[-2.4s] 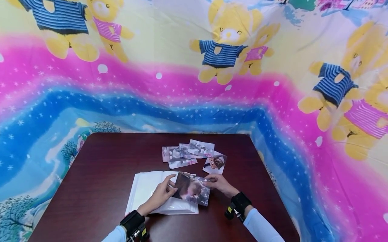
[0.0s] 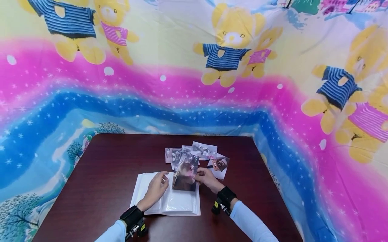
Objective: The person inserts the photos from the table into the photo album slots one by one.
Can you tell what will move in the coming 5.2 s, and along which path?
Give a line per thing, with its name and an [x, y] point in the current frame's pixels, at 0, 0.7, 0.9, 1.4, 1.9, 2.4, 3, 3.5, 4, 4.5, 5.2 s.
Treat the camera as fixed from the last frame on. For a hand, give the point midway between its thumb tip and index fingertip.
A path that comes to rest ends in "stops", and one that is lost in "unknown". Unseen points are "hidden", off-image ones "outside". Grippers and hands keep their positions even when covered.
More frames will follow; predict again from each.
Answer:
dark-toned photo: [186, 172] [183, 157] [182, 157] [179, 156] [181, 160] [182, 162] [181, 164] [179, 166] [179, 171] [178, 176] [178, 182]
left hand: [169, 177] [179, 189] [180, 189] [180, 188] [180, 187] [180, 187] [180, 188] [181, 199] stops
right hand: [193, 176] [192, 162] [191, 162] [188, 163] [190, 165] [190, 166] [188, 159] [187, 157] [187, 161] [186, 165] [185, 171]

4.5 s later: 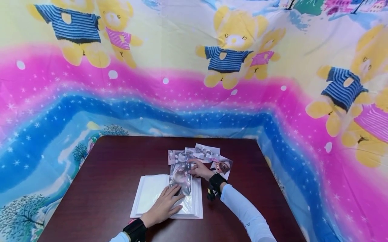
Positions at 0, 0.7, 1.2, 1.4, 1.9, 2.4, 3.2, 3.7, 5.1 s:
dark-toned photo: [181, 178] [180, 185] [180, 189] [181, 190] [180, 189] hidden hidden hidden hidden
left hand: [184, 202] [184, 201] [184, 201] [184, 201] [182, 193] [164, 171] [151, 186] [154, 189] [170, 197]
right hand: [188, 167] [187, 174] [187, 176] [187, 177] [187, 169] [167, 184] [186, 181] [188, 181] [226, 177]

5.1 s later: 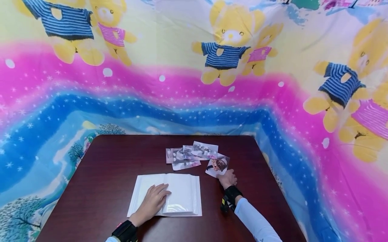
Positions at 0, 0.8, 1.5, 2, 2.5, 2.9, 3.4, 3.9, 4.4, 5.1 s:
photo of a cat with an orange tiger toy: [218, 165] [222, 165] [219, 159] [191, 182] [187, 188] [185, 182] [183, 197] [183, 193] [182, 192] [181, 187]
left hand: [168, 196] [167, 196] [172, 194] [170, 183] [172, 181] [169, 178] [173, 183] [173, 186] [172, 184] [170, 182]
right hand: [224, 175] [227, 177] [225, 168] [204, 180] [198, 187] [196, 188] [199, 190] [196, 186] [192, 186] [190, 188]

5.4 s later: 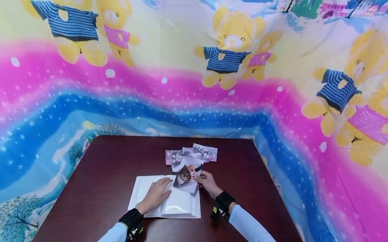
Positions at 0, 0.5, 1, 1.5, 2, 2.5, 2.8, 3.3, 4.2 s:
photo of a cat with an orange tiger toy: [188, 174] [190, 164] [188, 160] [185, 162] [183, 163] [182, 163] [183, 165] [182, 166] [177, 171]
left hand: [172, 186] [178, 190] [178, 190] [178, 190] [179, 190] [179, 190] [179, 190] [178, 189] [180, 207]
right hand: [196, 178] [198, 169] [194, 166] [191, 167] [190, 167] [189, 167] [188, 167] [190, 168] [185, 156]

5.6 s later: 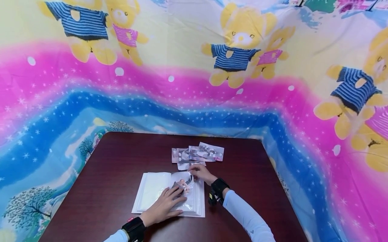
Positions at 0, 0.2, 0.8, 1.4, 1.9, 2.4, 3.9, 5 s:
pale photo of grey kittens with a pink corner: [211, 151] [211, 151] [211, 151] [211, 151] [211, 151] [211, 151] [211, 152] [196, 165]
left hand: [184, 206] [184, 206] [184, 197] [161, 171] [152, 182] [167, 192] [184, 205] [175, 184]
right hand: [189, 172] [189, 173] [190, 168] [173, 174] [191, 177] [192, 185] [221, 160] [213, 162]

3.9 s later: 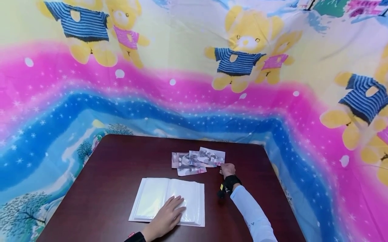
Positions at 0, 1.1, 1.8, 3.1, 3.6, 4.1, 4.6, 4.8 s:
pale photo of grey kittens with a pink corner: [212, 157] [197, 171] [186, 187] [191, 164] [187, 161] [186, 164] stops
left hand: [184, 213] [174, 191] [174, 190] [178, 193] [184, 198] stops
right hand: [222, 166] [214, 168] [200, 176] [199, 172] [194, 170] [194, 174] stops

